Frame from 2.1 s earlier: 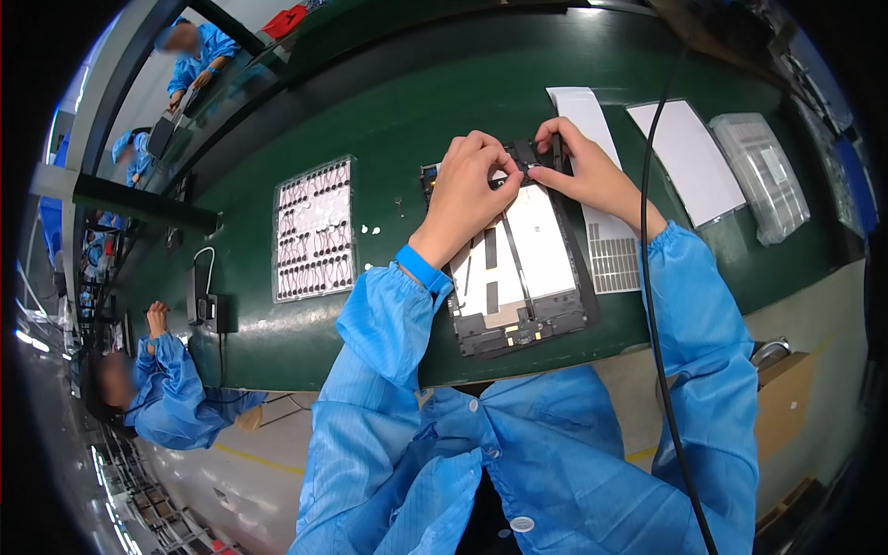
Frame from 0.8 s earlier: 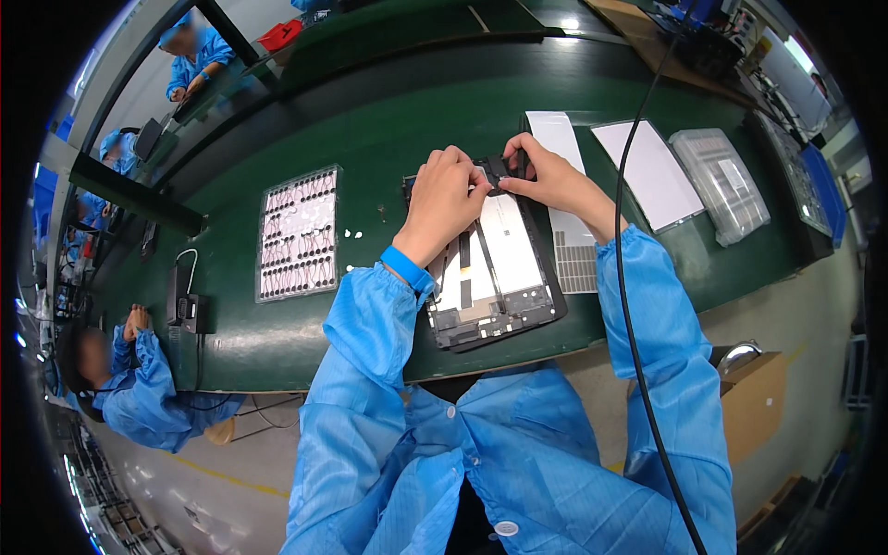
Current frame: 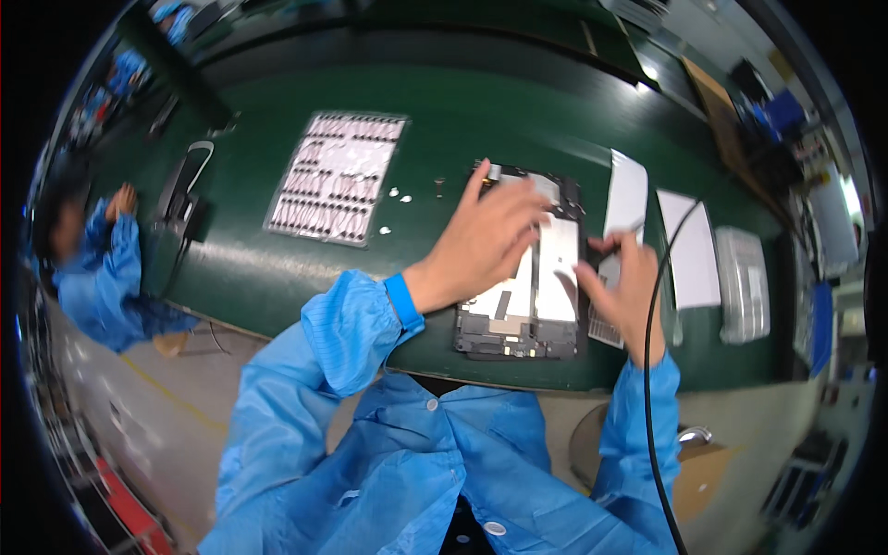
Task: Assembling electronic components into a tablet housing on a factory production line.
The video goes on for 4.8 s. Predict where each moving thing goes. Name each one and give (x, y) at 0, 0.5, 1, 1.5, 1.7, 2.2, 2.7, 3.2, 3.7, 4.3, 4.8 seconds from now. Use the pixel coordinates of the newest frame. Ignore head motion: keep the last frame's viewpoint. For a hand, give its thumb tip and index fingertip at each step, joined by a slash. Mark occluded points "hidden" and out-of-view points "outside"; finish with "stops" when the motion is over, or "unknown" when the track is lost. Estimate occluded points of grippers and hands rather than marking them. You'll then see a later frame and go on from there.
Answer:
black tablet housing with silver panel: (520, 264) (543, 143) (421, 59) (358, 61) stops
black tablet housing with silver panel: hidden hidden outside outside outside (499, 11) outside (577, 266) (530, 235) (533, 250) (533, 250)
black tweezers: (615, 240) hidden hidden hidden hidden hidden hidden hidden (615, 214) (649, 219) (635, 256)
left hand: (528, 235)/(540, 222) (516, 242)/(518, 210) (490, 273)/(498, 271) (487, 296)/(492, 292) (488, 293)/(495, 287) (486, 289)/(489, 287) (486, 289)/(493, 288) (486, 208)/(535, 234) (494, 225)/(473, 162) (568, 304)/(589, 296) (576, 300)/(598, 291)
right hand: (579, 265)/(605, 245) (617, 163)/(625, 152) (487, 59)/(509, 56) (449, 9)/outside (457, 11)/outside (551, 44)/(530, 23) (560, 4)/outside (648, 157)/(648, 135) (602, 209)/(600, 189) (632, 210)/(619, 198) (623, 254)/(619, 253)

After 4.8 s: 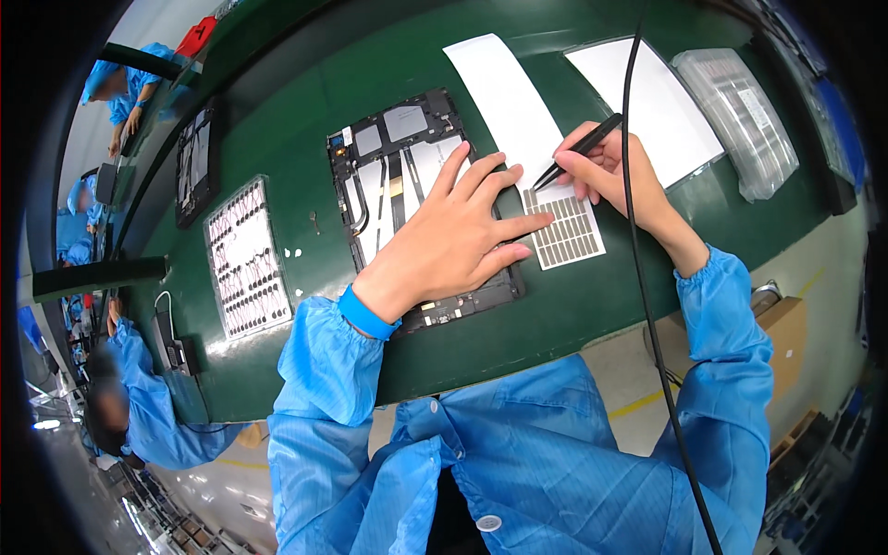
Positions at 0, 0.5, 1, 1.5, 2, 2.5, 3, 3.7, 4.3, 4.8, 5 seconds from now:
black tweezers: (577, 151) (593, 121) (410, 99) (405, 109) (397, 116) (397, 112) (586, 147) (590, 122) (457, 88) stops
small gray adhesive strip: (529, 200) (542, 149) hidden hidden hidden hidden hidden hidden hidden hidden hidden
small gray adhesive strip: hidden hidden hidden hidden hidden hidden (538, 207) (542, 161) hidden hidden hidden
left hand: (523, 247)/(550, 220) (489, 189)/(512, 136) (384, 202)/(349, 144) (371, 216)/(344, 164) (371, 215)/(366, 179) (368, 210)/(370, 182) (531, 262)/(551, 226) (539, 266)/(560, 226) (409, 176)/(403, 140) (413, 181)/(421, 149) (410, 179)/(421, 145)
right hand: (557, 158)/(555, 157) (586, 109)/(574, 116) (384, 99)/(397, 110) (379, 114)/(394, 122) (374, 120)/(389, 129) (382, 115)/(385, 115) (572, 146)/(566, 149) (582, 111)/(571, 119) (438, 84)/(446, 102) (435, 93)/(445, 107) (432, 100)/(438, 104)

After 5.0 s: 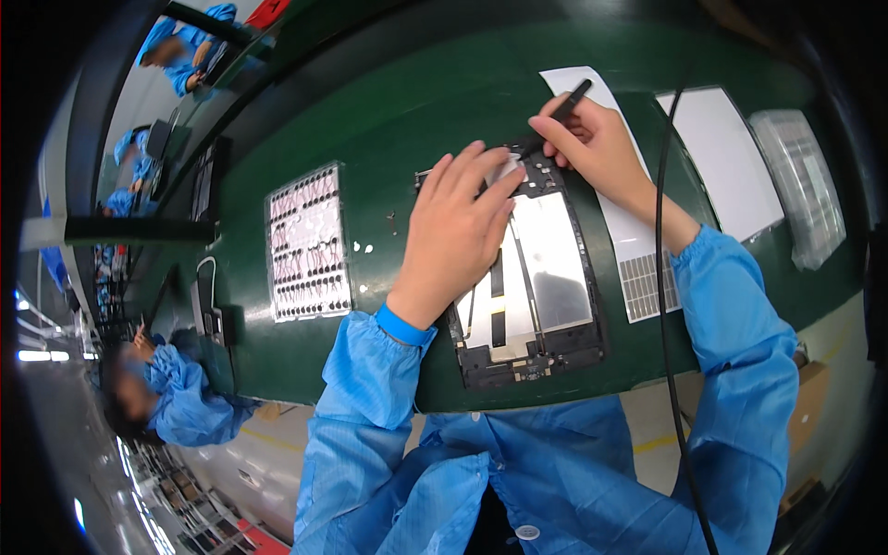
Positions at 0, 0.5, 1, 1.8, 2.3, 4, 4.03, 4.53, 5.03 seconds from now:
black tablet housing with silver panel: (516, 266) (516, 266) (516, 266) (516, 266) (516, 266) (516, 266) (516, 266) (482, 273) (356, 67)
black tweezers: (555, 119) (582, 109) (594, 106) (570, 144) (562, 139) (573, 138) (578, 144) hidden hidden
small black coin motor with wires: (391, 219) (391, 219) (388, 217) (526, 172) (530, 175) hidden hidden hidden hidden
left hand: (502, 199)/(518, 167) (399, 241)/(388, 217) (385, 217)/(373, 212) (522, 180)/(514, 172) (530, 185)/(515, 183) (532, 174)/(518, 171) (531, 173)/(519, 169) (507, 249)/(493, 202) (513, 266)/(475, 208)
right hand: (533, 124)/(536, 127) (561, 112)/(555, 105) (563, 108)/(551, 101) (543, 167)/(535, 127) (540, 178)/(534, 128) (544, 172)/(532, 120) (551, 174)/(542, 126) (597, 253)/(614, 230) (439, 10)/outside

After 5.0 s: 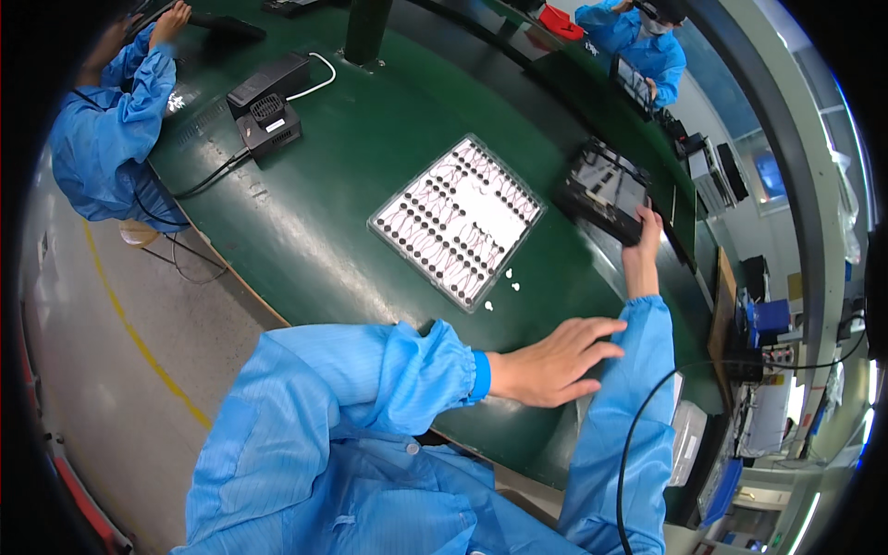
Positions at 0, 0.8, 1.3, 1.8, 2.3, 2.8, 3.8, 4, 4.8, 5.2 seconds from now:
black tablet housing with silver panel: (609, 190) (497, 83) stops
black tablet housing with silver panel: hidden (605, 102) (605, 98) (601, 101) (605, 99) (611, 123) (573, 370) (554, 344) (563, 349) (563, 349)
black tweezers: hidden hidden hidden hidden hidden hidden (659, 339) (628, 367) (630, 406) (608, 398)
long white sheet of gray adhesive strips: (619, 386) (619, 386) (619, 386) (619, 386) (619, 386) (619, 386) (619, 386) (619, 386) (611, 362) (611, 358)
left hand: (594, 385)/(621, 351) (553, 394)/(572, 384) (549, 408)/(556, 403) (546, 406)/(551, 405) (549, 415)/(551, 411) (547, 412)/(551, 410) (569, 353)/(571, 294) (547, 329)/(559, 270) (573, 416)/(588, 412) (581, 397)/(607, 377)
right hand: (636, 205)/(648, 209) (610, 139)/(611, 129) (603, 124)/(606, 121) (607, 125)/(607, 115) (592, 121)/(597, 110) (611, 154)/(614, 132) (648, 338)/(656, 324) (623, 357)/(626, 346) (622, 389)/(626, 376) (588, 403)/(610, 379)

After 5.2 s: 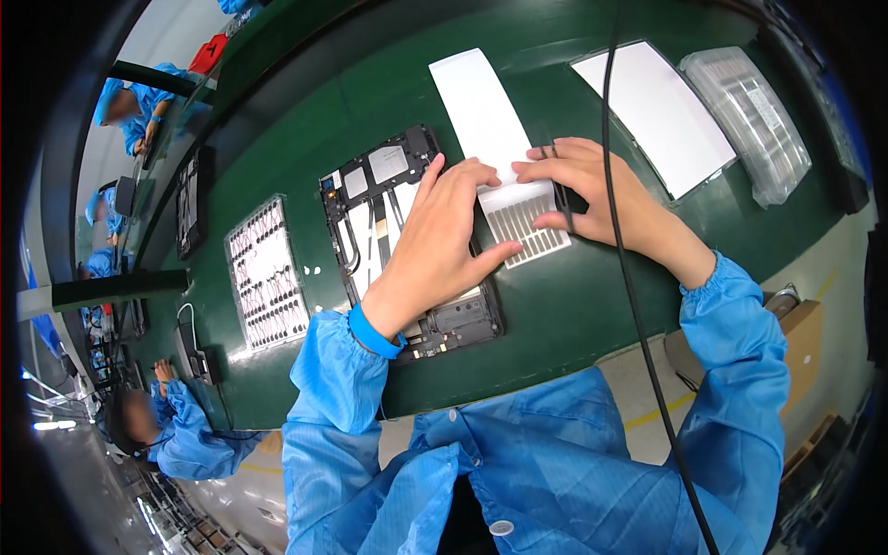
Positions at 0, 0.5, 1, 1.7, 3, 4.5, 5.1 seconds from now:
black tweezers: (559, 191) (566, 189) (569, 189) (612, 121) (583, 138) (382, 151) (371, 152)
long white sheet of gray adhesive strips: (497, 157) (497, 161) (502, 157) (477, 162) stops
left hand: (509, 239)/(499, 191) (489, 205)/(479, 196) (501, 221)/(498, 173) (519, 251)/(547, 217) (528, 245)/(550, 211) (347, 243)/(329, 205) (344, 246)/(354, 222)
right hand: (543, 224)/(528, 175) (527, 202)/(535, 179) (538, 211)/(530, 182) (575, 120)/(559, 126) (568, 134)/(570, 140) (365, 155)/(376, 159) (356, 158)/(361, 156)

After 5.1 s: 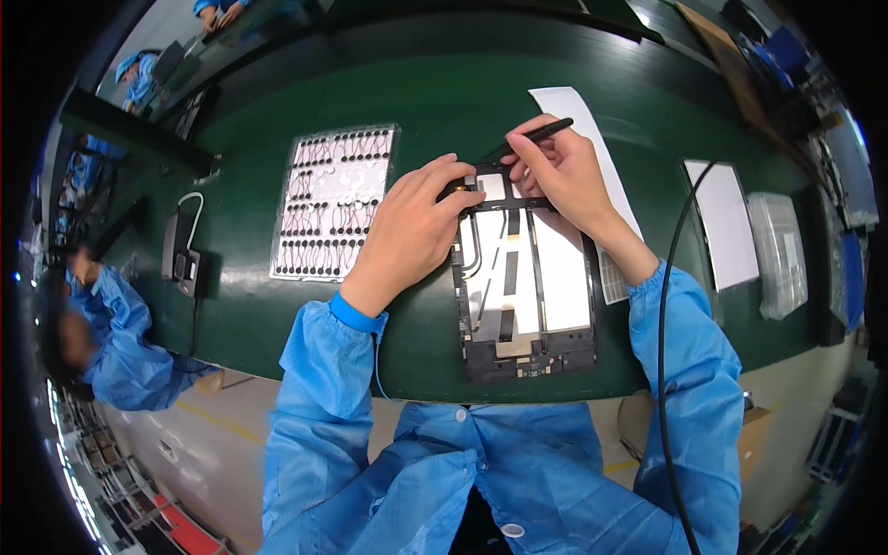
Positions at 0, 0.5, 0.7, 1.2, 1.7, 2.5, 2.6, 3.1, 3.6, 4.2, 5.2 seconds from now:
black tweezers: (524, 142) (665, 213) (655, 211) (665, 201) (586, 147) (574, 149) (576, 150) (589, 143) (619, 138) (436, 138) (371, 145)
small black coin motor with wires: hidden hidden hidden hidden hidden hidden hidden hidden (325, 173) (329, 158) (347, 163)
left hand: (449, 211)/(474, 194) (598, 296)/(625, 274) (597, 298)/(622, 276) (601, 300)/(621, 278) (587, 290)/(609, 277) (506, 204)/(525, 181) (510, 205)/(528, 185) (526, 215)/(542, 186) (322, 179)/(315, 170) (325, 165)/(318, 160) (338, 168)/(342, 168)
right hand: (512, 139)/(509, 139) (655, 204)/(649, 207) (647, 206)/(643, 210) (657, 193)/(651, 201) (581, 138)/(572, 148) (562, 144)/(557, 153) (563, 145)/(559, 154) (579, 142)/(573, 134) (609, 134)/(600, 126) (402, 148)/(394, 137) (348, 172)/(355, 160)

